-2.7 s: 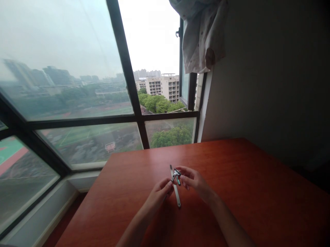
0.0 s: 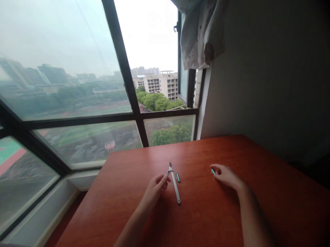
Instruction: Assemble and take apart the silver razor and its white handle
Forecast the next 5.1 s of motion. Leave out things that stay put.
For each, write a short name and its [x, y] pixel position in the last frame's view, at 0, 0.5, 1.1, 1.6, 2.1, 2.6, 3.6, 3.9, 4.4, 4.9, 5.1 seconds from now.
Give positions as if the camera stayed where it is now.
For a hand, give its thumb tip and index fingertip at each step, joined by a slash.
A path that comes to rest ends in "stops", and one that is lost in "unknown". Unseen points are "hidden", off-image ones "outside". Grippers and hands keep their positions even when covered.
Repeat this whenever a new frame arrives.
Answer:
white toothbrush: [175, 185] [175, 185] [175, 183] [175, 177] [186, 171] [183, 173] [185, 173] [181, 177] [184, 174] stops
left hand: [169, 176]/[170, 183] [169, 176]/[170, 180] [166, 173]/[169, 178] [166, 173]/[168, 180] [167, 174]/[170, 181] [163, 172]/[166, 181] stops
right hand: [216, 175]/[209, 168] [213, 170]/[208, 163] [173, 188]/[174, 185] [178, 184]/[173, 171] [189, 173]/[185, 175] [186, 175]/[181, 176] [186, 174]/[182, 177] [184, 178]/[182, 185] [186, 176]/[181, 177] stops

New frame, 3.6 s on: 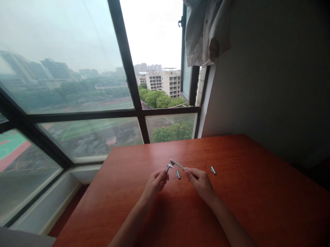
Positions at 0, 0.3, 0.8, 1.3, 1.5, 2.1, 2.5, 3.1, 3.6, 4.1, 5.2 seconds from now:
right hand: [186, 171]/[182, 174] [184, 175]/[182, 181] [186, 173]/[181, 174] [186, 172]/[181, 172] [186, 173]/[181, 173] [186, 174]/[181, 173] [186, 172]/[182, 172] [186, 171]/[181, 174] [185, 173]/[182, 182] stops

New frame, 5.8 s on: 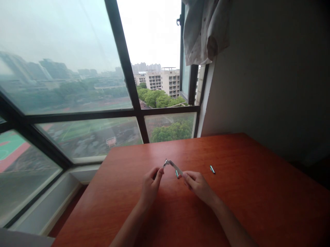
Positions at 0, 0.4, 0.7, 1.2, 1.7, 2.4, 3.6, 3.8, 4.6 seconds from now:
right hand: [183, 173]/[181, 182] [184, 173]/[181, 181] [183, 173]/[181, 181] [184, 173]/[180, 180] [183, 173]/[181, 181] [184, 172]/[179, 172] [183, 174]/[179, 174] [183, 174]/[179, 175] [183, 173]/[180, 178]

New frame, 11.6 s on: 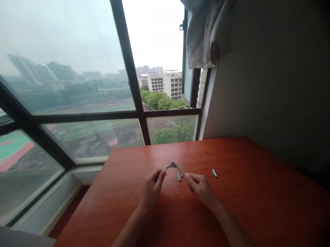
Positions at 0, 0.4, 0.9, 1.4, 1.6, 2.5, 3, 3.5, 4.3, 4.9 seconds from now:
right hand: [186, 176]/[187, 189] [185, 176]/[182, 179] [185, 176]/[182, 179] [186, 175]/[182, 178] [186, 174]/[182, 179] [186, 175]/[184, 185] [186, 175]/[181, 183] stops

